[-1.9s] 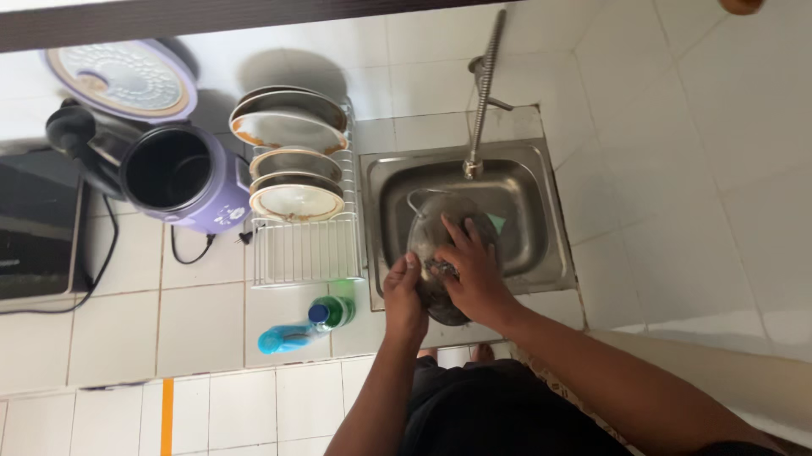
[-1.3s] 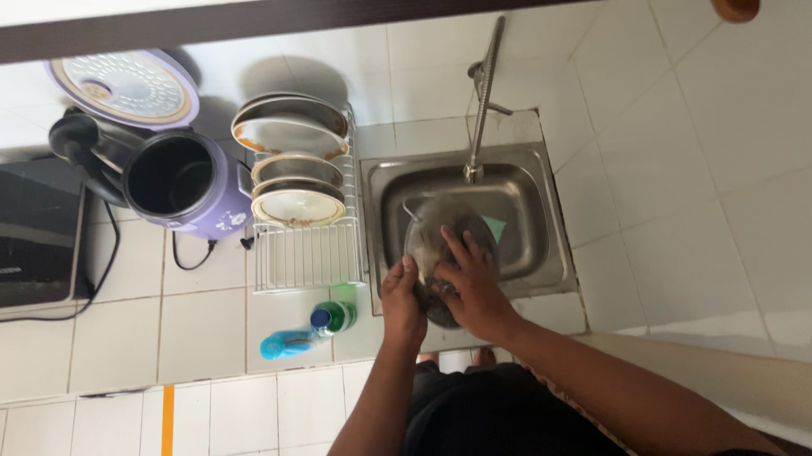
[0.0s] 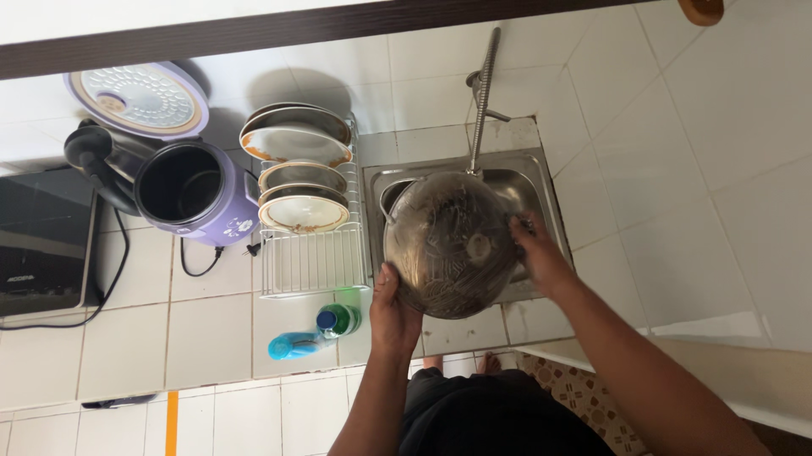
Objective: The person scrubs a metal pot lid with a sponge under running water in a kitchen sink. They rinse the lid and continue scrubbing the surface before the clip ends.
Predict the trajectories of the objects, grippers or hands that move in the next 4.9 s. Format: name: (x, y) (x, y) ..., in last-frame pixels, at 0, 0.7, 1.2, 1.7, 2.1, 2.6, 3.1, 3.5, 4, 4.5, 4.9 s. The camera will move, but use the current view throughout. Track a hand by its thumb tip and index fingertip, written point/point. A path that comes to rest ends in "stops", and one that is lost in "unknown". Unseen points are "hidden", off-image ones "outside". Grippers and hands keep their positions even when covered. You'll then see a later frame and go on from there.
round metal wok with wire handles: (450, 244) (458, 259) (463, 244) (462, 253) (464, 259) (460, 265) (443, 253) (451, 269) (462, 274) (462, 276) (468, 277)
steel wool scrubber: (523, 236) (532, 235) (514, 236) (493, 237) (497, 226) (515, 233) (498, 238) (488, 241) (502, 258) (498, 256) (469, 259)
left hand: (384, 266)/(405, 252) (386, 247)/(410, 271) (392, 247)/(418, 278) (392, 251)/(416, 286) (394, 249)/(419, 286) (401, 246)/(417, 277) (380, 235)/(407, 255) (390, 249)/(414, 276) (409, 252)/(420, 286) (421, 252)/(425, 284) (437, 249)/(427, 279)
right hand: (516, 221)/(514, 214) (513, 237)/(520, 226) (452, 263)/(460, 257) (459, 254)/(477, 251) (473, 222)/(492, 217) (495, 228)/(497, 214) (466, 239)/(459, 218) (487, 252)/(484, 230) (496, 265)/(496, 248) (498, 261)/(497, 248) (482, 263)/(470, 255)

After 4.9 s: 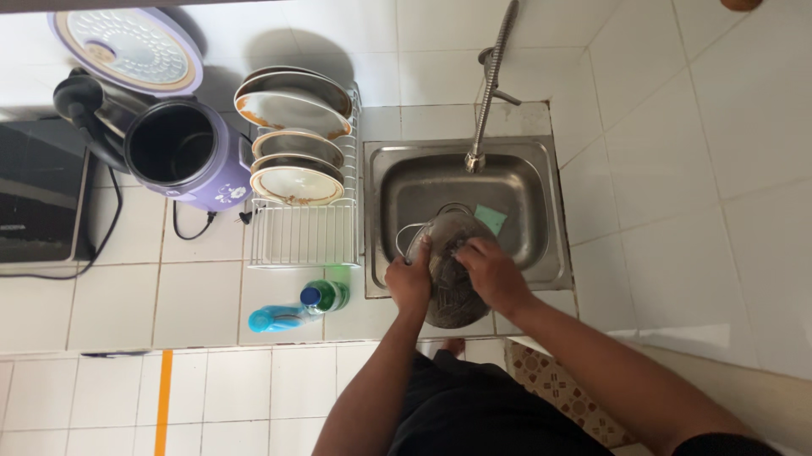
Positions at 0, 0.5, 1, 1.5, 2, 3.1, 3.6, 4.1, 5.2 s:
steel wool scrubber: (459, 252) (439, 254) hidden hidden hidden (462, 246) (459, 235) hidden hidden
right hand: (472, 257)/(461, 248) (452, 260)/(441, 252) (443, 259)/(440, 259) (456, 258)/(448, 250) (452, 263)/(443, 257) (453, 246)/(458, 242) (453, 241)/(452, 242) (456, 246)/(449, 242) (453, 258)/(443, 251)

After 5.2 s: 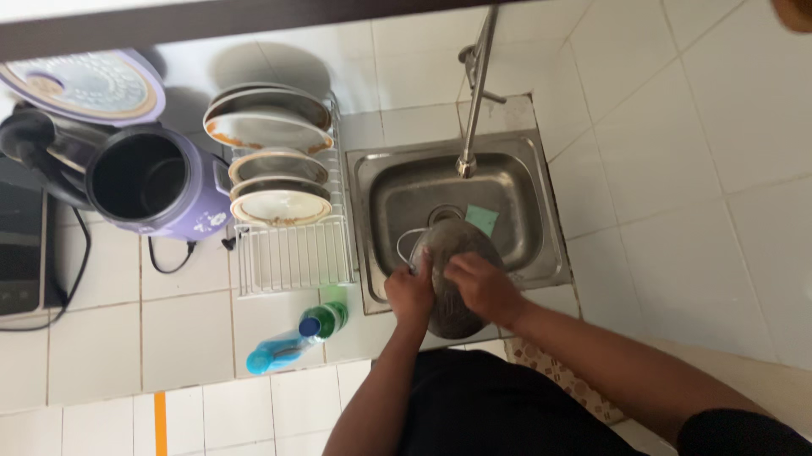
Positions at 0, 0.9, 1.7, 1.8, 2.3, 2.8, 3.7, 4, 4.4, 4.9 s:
round metal wok with wire handles: (458, 277) (459, 281) (459, 277) (459, 281) (459, 280) (469, 277) (475, 277) (478, 280) (470, 281) (466, 282)
steel wool scrubber: hidden hidden hidden hidden (503, 240) (507, 229) (492, 222) (484, 226) (482, 232) hidden
left hand: (429, 252)/(418, 281) (424, 249)/(416, 276) (419, 253)/(419, 282) (416, 253)/(417, 283) (414, 261)/(419, 292) (431, 275)/(403, 259) (446, 260)/(433, 274) (438, 250)/(433, 271) (422, 253)/(426, 267) (421, 256)/(424, 269)
right hand: (461, 267)/(450, 261) (452, 279)/(443, 274) (446, 270)/(440, 267) (450, 268)/(445, 263) (499, 236)/(496, 240) (497, 226)/(501, 227) (481, 222)/(486, 220) (475, 226)/(478, 224) (477, 231)/(478, 228) (458, 265)/(451, 260)

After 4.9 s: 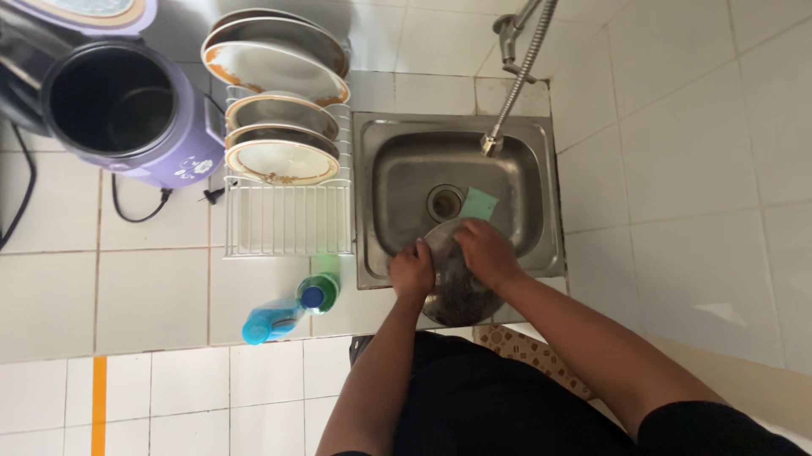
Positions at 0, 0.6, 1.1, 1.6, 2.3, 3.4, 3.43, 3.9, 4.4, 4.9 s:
left hand: (420, 239)/(420, 253) (416, 238)/(420, 253) (413, 242)/(421, 258) (417, 247)/(419, 255) (412, 242)/(418, 255) (420, 257)/(415, 250) (419, 255)/(416, 253) stops
right hand: (462, 254)/(454, 248) (448, 270)/(436, 261) (445, 272)/(434, 265) (454, 264)/(443, 255) (456, 280)/(440, 273) (441, 272)/(432, 266) (440, 272)/(434, 267) (436, 261)/(439, 260) (439, 260)/(442, 257) (441, 249)/(447, 244)

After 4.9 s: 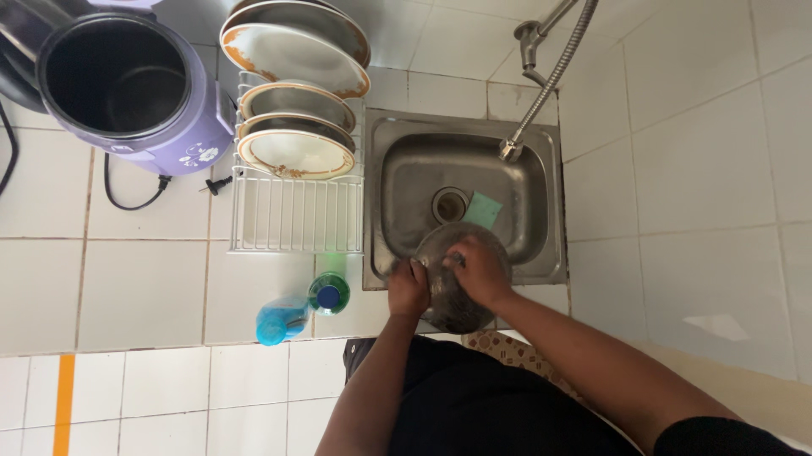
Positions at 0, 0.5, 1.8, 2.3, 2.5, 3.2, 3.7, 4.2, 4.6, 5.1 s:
steel wool scrubber: (455, 260) (447, 258) hidden hidden hidden hidden hidden hidden (531, 178) (533, 97)
right hand: (447, 256)/(454, 251) (444, 268)/(445, 268) (445, 285)/(443, 280) (445, 266)/(449, 266) (445, 265)/(445, 265) (453, 249)/(455, 250) (442, 265)/(440, 264) (440, 284)/(438, 281) (534, 164)/(530, 161) (546, 71)/(534, 79)

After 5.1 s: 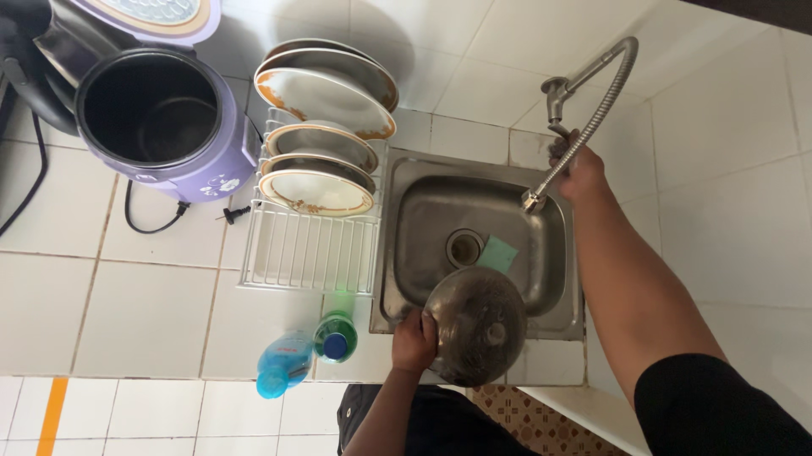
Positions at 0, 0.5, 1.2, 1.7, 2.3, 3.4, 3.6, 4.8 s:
steel wool scrubber: (560, 152) (542, 204) (516, 212) hidden hidden hidden hidden hidden
left hand: (428, 311)/(428, 321) (430, 313)/(428, 323) (429, 314)/(428, 324) (427, 313)/(427, 323) (428, 312)/(426, 321) (444, 313)/(430, 316) (443, 313)/(430, 317) (435, 312)/(429, 319)
right hand: (575, 129)/(562, 135) (545, 180)/(536, 184) (512, 196)/(506, 210) (541, 171)/(552, 186) (556, 160)/(580, 143) (479, 298)/(471, 290) (489, 293)/(476, 282) (475, 316)/(463, 308)

